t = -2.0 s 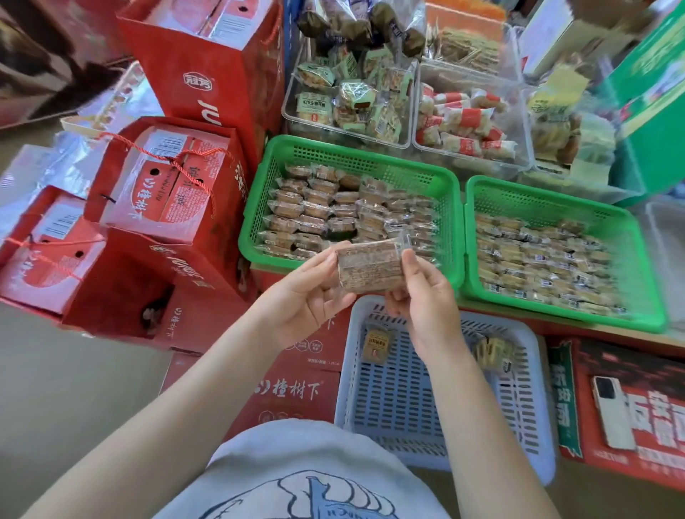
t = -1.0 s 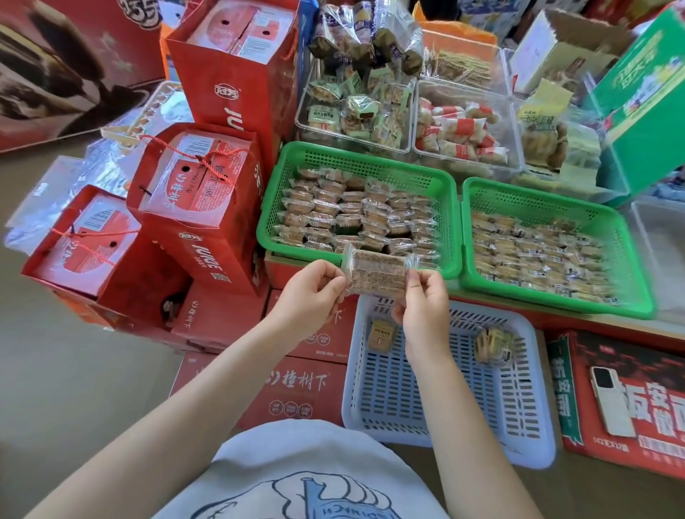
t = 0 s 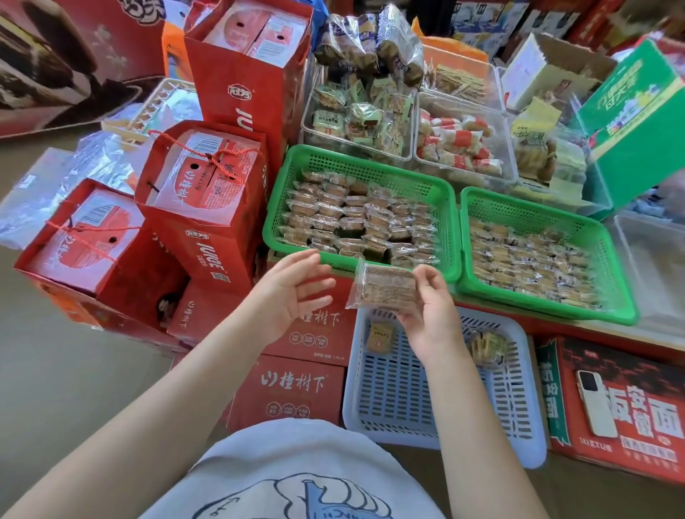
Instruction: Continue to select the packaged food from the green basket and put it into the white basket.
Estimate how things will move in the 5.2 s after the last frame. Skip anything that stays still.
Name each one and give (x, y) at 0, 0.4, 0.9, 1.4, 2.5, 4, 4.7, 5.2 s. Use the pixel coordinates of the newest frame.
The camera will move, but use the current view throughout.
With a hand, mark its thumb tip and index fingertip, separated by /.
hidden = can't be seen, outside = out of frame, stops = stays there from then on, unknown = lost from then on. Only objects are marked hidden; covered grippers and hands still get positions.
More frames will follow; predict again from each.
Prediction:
clear-wrapped brown biscuit packet: (386, 288) (360, 255) (359, 221) (352, 222) hidden hidden hidden hidden
clear-wrapped brown biscuit packet: hidden hidden hidden (355, 208) (355, 210) (354, 284) stops
left hand: (322, 259)/(322, 255) (352, 258)/(345, 249) (338, 242)/(331, 241) (339, 239)/(336, 220) (345, 241)/(342, 225) (330, 264)/(336, 272) (337, 250)/(340, 250) (338, 254)/(341, 255)
right hand: (415, 271)/(412, 274) (368, 253)/(371, 255) (372, 230)/(370, 218) (357, 236)/(356, 228) (368, 207)/(366, 208) (377, 287)/(389, 304) (375, 277)/(373, 311) (381, 263)/(392, 291)

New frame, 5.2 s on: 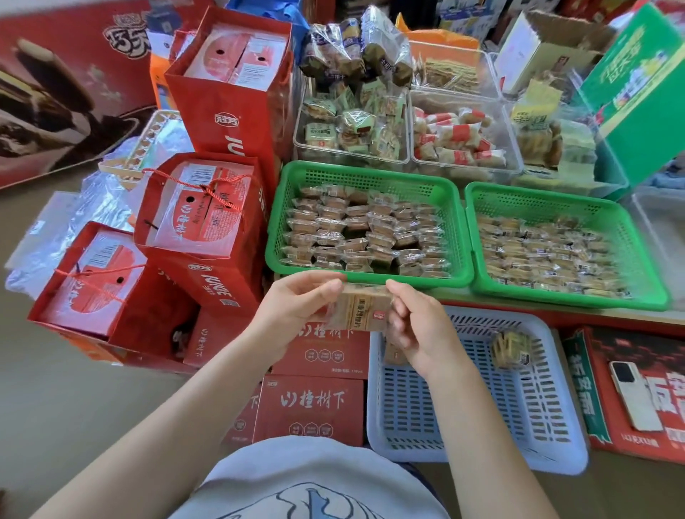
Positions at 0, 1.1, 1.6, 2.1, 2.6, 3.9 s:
clear-wrapped brown biscuit packet: (360, 308) (374, 212) (360, 225) (352, 232) stops
left hand: (340, 282)/(344, 279) (339, 249)/(336, 231) (343, 252)/(342, 236) (338, 256)/(340, 237) (337, 257)/(340, 236) (341, 253)/(341, 238)
right hand: (386, 283)/(401, 313) (376, 216)/(384, 210) (377, 232)/(367, 217) (364, 239)/(359, 231) (356, 251)/(360, 245) (364, 207)/(358, 205)

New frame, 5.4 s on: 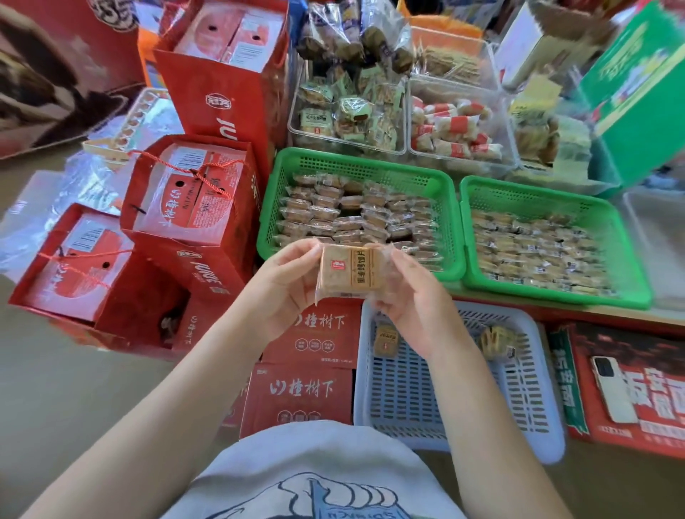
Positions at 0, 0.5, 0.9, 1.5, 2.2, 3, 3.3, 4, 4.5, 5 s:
clear-wrapped brown biscuit packet: (352, 270) (360, 281) (369, 277) (371, 214) (351, 203) hidden hidden hidden hidden hidden
clear-wrapped brown biscuit packet: (351, 201) (351, 201) (351, 201) (351, 201) (351, 201) (348, 202) (349, 202) (373, 198) (379, 241) (370, 252)
left hand: (324, 246)/(329, 252) (337, 280)/(335, 275) (336, 266)/(333, 282) (332, 220)/(329, 220) (341, 235)/(334, 211) (351, 229)/(346, 206) (351, 229)/(345, 206) (347, 188)/(350, 192) (349, 230)/(350, 232) (335, 246)/(338, 251)
right hand: (389, 253)/(362, 251) (388, 272)/(381, 272) (398, 265)/(386, 274) (389, 205)/(389, 206) (349, 201)/(359, 195) (360, 198)/(355, 195) (360, 195)/(354, 196) (402, 188)/(400, 189) (406, 229)/(403, 232) (406, 244)/(401, 236)

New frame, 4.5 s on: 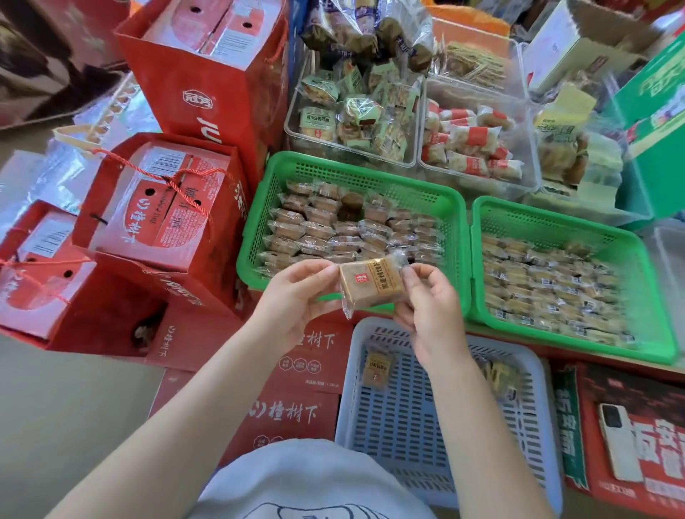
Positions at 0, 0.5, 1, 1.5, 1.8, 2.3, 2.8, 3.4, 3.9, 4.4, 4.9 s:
clear-wrapped brown biscuit packet: (372, 281) (361, 296) (390, 297) (373, 252) (376, 217) (356, 209) (351, 214) hidden hidden hidden hidden
clear-wrapped brown biscuit packet: (351, 200) (351, 200) (351, 200) (351, 200) (351, 200) (351, 200) (351, 200) (351, 201) (356, 195) (389, 211) (376, 276)
left hand: (337, 269)/(339, 270) (320, 285)/(322, 293) (350, 278)/(355, 270) (341, 262)/(342, 259) (339, 233)/(328, 235) (343, 235)/(332, 203) (344, 234)/(340, 198) (347, 230)/(347, 200) (347, 231)/(346, 202) (348, 214)/(341, 200) (350, 262)/(353, 267)
right hand: (406, 270)/(402, 274) (403, 293)/(398, 282) (418, 263)/(396, 287) (407, 234)/(388, 248) (381, 215)/(395, 220) (372, 217)/(366, 198) (349, 211)/(353, 216) (363, 201)/(359, 189) (356, 199)/(361, 186) (399, 216)/(405, 218) (411, 274)/(404, 281)

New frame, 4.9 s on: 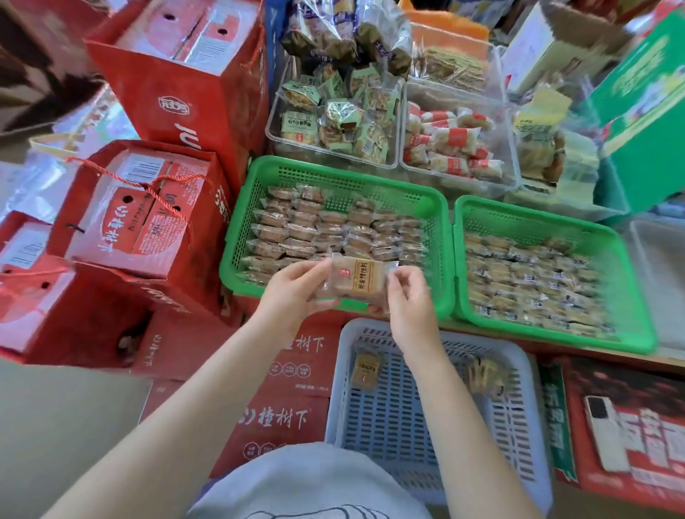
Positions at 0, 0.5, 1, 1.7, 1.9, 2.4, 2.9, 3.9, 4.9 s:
clear-wrapped brown biscuit packet: (358, 277) (362, 309) (360, 315) (367, 292) (353, 265) (351, 188) (333, 203) hidden hidden
clear-wrapped brown biscuit packet: hidden hidden hidden hidden hidden (328, 290) (328, 290) (296, 281) (312, 311)
left hand: (331, 263)/(334, 269) (331, 298)/(331, 304) (314, 299)/(316, 310) (339, 263)/(350, 273) (321, 242)/(334, 254) (305, 265)/(304, 240) (304, 267)/(299, 245) (278, 293)/(273, 266) (285, 300)/(279, 302)
right hand: (392, 273)/(385, 280) (400, 298)/(389, 307) (407, 298)/(395, 310) (409, 269)/(375, 280) (363, 265)/(360, 270) (355, 198)/(361, 189) (353, 218)/(345, 208) (308, 279)/(308, 280) (332, 286)/(323, 294)

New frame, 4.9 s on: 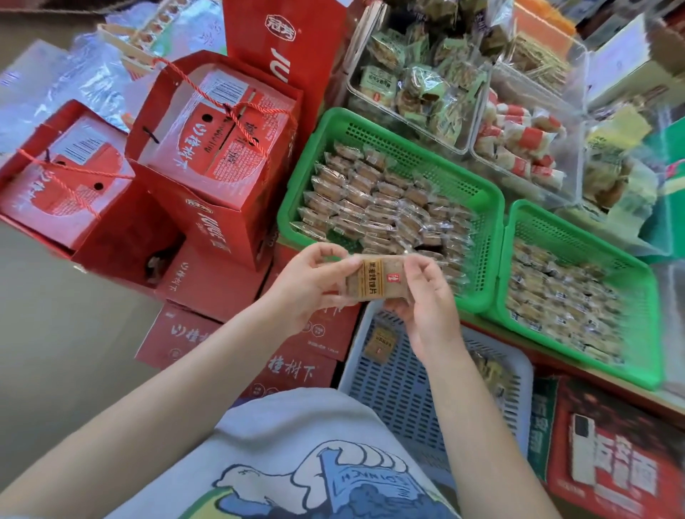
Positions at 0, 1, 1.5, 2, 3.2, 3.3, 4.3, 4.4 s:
clear-wrapped brown biscuit packet: (379, 278) (363, 358) (392, 330) (378, 263) (345, 245) hidden hidden hidden
clear-wrapped brown biscuit packet: hidden hidden hidden hidden (342, 225) (344, 226) (386, 247) (389, 248)
left hand: (358, 261)/(349, 262) (321, 339)/(322, 334) (356, 348)/(346, 309) (347, 271)/(347, 268) (341, 259)/(343, 237) (341, 259)/(342, 238) (362, 221)/(367, 221) (364, 225)/(363, 230)
right hand: (406, 259)/(396, 264) (399, 337)/(381, 334) (432, 321)/(430, 323) (410, 250)/(395, 262) (355, 228)/(354, 224) (359, 231)/(356, 224) (424, 226)/(401, 235) (429, 231)/(409, 248)

